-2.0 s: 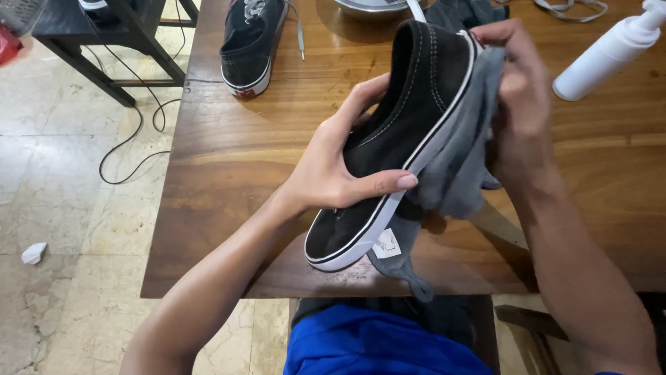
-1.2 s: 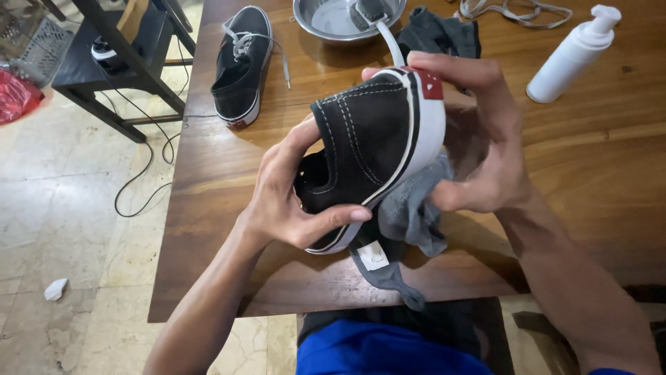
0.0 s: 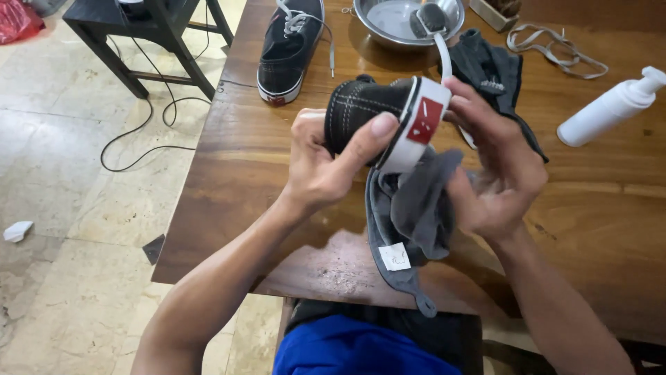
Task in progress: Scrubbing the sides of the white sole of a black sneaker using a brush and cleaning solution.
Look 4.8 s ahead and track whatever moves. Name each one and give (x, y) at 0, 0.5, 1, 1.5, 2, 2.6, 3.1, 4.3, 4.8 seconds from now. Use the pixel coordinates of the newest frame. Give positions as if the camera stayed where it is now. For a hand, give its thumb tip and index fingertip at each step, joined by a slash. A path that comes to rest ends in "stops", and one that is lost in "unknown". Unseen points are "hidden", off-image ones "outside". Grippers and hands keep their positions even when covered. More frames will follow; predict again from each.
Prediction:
black sneaker without laces: (383, 123) (318, 83) (309, 155) (344, 198) (358, 209) (354, 205) (360, 97) (363, 140) (354, 175)
white foam pump bottle: (608, 109) (608, 109) (631, 85) (474, 129) (473, 128) (509, 98) (646, 102) (658, 102) (658, 102)
small black scrub brush: hidden (504, 122) (504, 122) (504, 122) (504, 122) (504, 122) (504, 122) (534, 107) (538, 108)
left hand: (389, 122)/(389, 149) (311, 62)/(321, 113) (297, 34)/(292, 121) (382, 91)/(347, 136) (411, 105)/(376, 150) (403, 103)/(369, 148) outside/(354, 57) (425, 78)/(379, 110) (423, 122)/(373, 154)
right hand: (446, 155)/(461, 102) (563, 72)/(573, 40) (599, 101)/outside (452, 122)/(462, 102) (444, 123)/(447, 106) (463, 101)/(519, 56) (611, 99)/(665, 81) (533, 115)/(529, 96) (540, 109)/(514, 110)

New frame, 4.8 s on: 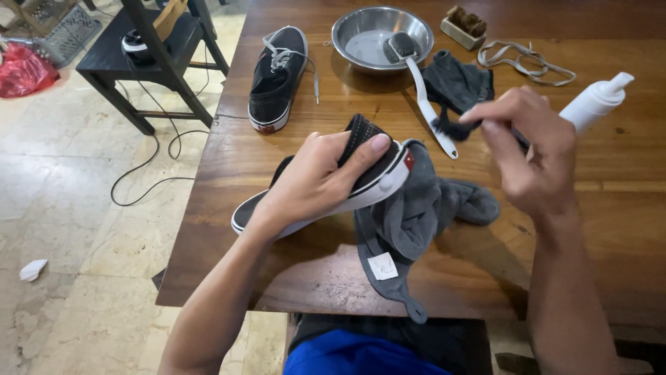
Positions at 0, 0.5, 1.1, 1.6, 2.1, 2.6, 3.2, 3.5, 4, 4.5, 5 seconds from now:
small black scrub brush: (481, 123) (476, 155) (479, 155) (474, 131) (468, 143) (487, 127) (465, 144) (462, 146) (469, 145) (465, 133) (463, 138)
left hand: (383, 142)/(345, 173) (390, 145)/(357, 175) (398, 156)/(361, 179) (395, 155)/(364, 177) (409, 160)/(375, 180) (411, 159)/(378, 176) (405, 155)/(377, 183) (405, 152)/(377, 181) (400, 156)/(373, 183) (388, 145)/(352, 171) (391, 152)/(353, 173)
right hand: (489, 122)/(467, 125) (439, 166)/(452, 162) (418, 166)/(434, 179) (459, 105)/(468, 147) (440, 129)/(453, 159) (471, 101)/(481, 142) (435, 130)/(442, 164) (429, 133)/(438, 167) (434, 132)/(440, 167) (422, 123)/(436, 164) (433, 118)/(441, 160)

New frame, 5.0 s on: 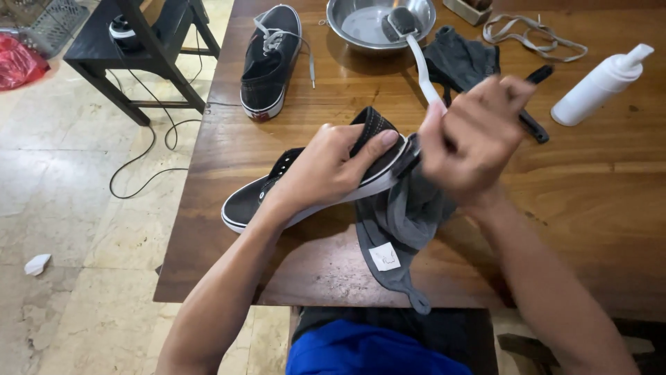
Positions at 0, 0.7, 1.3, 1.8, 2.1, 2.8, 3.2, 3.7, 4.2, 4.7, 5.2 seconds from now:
small black scrub brush: (473, 121) (461, 119) (461, 121) (469, 116) (475, 111) (456, 125) (459, 110) (457, 121) (462, 100) (446, 123) (464, 109)
left hand: (392, 138)/(353, 162) (388, 130)/(351, 154) (386, 129)/(353, 155) (384, 133)/(346, 160) (384, 132)/(343, 158) (382, 131)/(345, 158) (380, 127)/(345, 156) (388, 139)/(347, 161) stops
right hand: (438, 99)/(447, 145) (418, 114)/(422, 151) (423, 106)/(429, 144) (435, 96)/(439, 139) (440, 91)/(441, 132) (407, 112)/(416, 150) (423, 89)/(432, 132) (418, 102)/(423, 141) (435, 77)/(441, 120) (406, 106)/(417, 143) (431, 90)/(431, 126)

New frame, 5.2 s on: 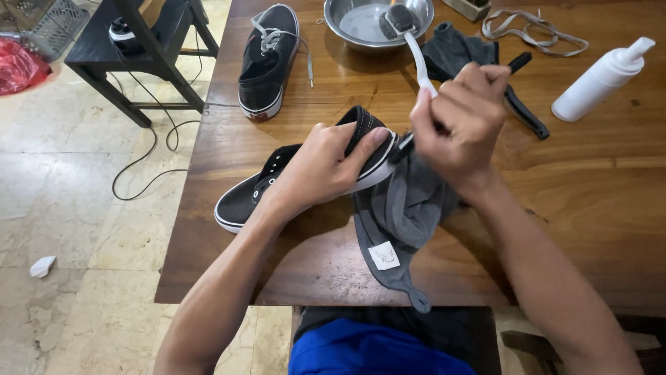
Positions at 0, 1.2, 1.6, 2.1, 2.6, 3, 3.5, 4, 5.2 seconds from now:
small black scrub brush: (461, 106) (457, 105) (463, 105) (435, 129) (456, 111) (436, 124) (456, 103) (426, 139) (453, 108)
left hand: (383, 135)/(343, 158) (381, 134)/(347, 156) (383, 136)/(347, 158) (379, 132)/(344, 156) (382, 136)/(342, 159) (379, 135)/(345, 159) (381, 137)/(342, 159) (374, 135)/(346, 157) (371, 126)/(351, 160)
right hand: (427, 88)/(428, 125) (422, 88)/(426, 120) (428, 87)/(432, 122) (401, 102)/(410, 135) (421, 96)/(431, 135) (395, 111)/(405, 146) (425, 78)/(432, 119) (382, 124)/(394, 150) (417, 93)/(429, 129)

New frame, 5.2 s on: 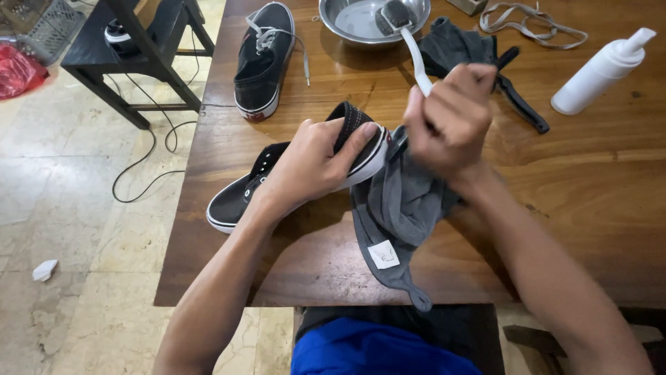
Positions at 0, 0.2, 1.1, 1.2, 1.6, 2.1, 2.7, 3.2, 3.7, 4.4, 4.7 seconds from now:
small black scrub brush: (453, 104) (437, 115) (430, 120) (440, 108) (445, 105) (440, 106) (427, 110) (436, 111) (437, 109) (448, 97) (452, 94)
left hand: (369, 124)/(350, 158) (367, 121)/(349, 155) (374, 127)/(338, 153) (371, 124)/(333, 152) (372, 127)/(333, 155) (369, 124)/(337, 151) (371, 123)/(340, 152) (364, 119)/(343, 153) (365, 117)/(332, 150) (367, 121)/(331, 151) (369, 124)/(338, 154)
right hand: (415, 89)/(428, 127) (402, 96)/(415, 131) (384, 111)/(404, 143) (410, 87)/(417, 120) (413, 90)/(419, 124) (405, 85)/(417, 122) (393, 97)/(401, 128) (394, 97)/(407, 135) (403, 87)/(410, 125) (414, 78)/(418, 113) (417, 71)/(421, 109)

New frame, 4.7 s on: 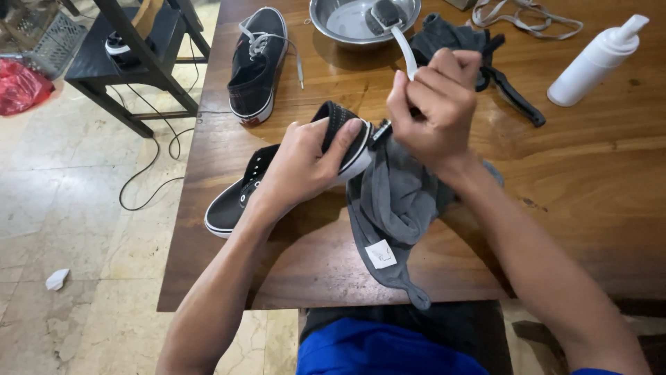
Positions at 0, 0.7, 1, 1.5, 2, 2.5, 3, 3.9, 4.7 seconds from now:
small black scrub brush: (437, 92) (426, 111) (425, 110) (426, 102) (412, 119) (440, 93) (414, 117) (414, 120) (426, 108)
right hand: (401, 70)/(408, 108) (388, 91)/(402, 127) (391, 90)/(398, 122) (393, 81)/(398, 110) (367, 112)/(384, 142) (408, 71)/(418, 110) (373, 109)/(388, 145) (375, 108)/(387, 138) (391, 88)/(402, 126)

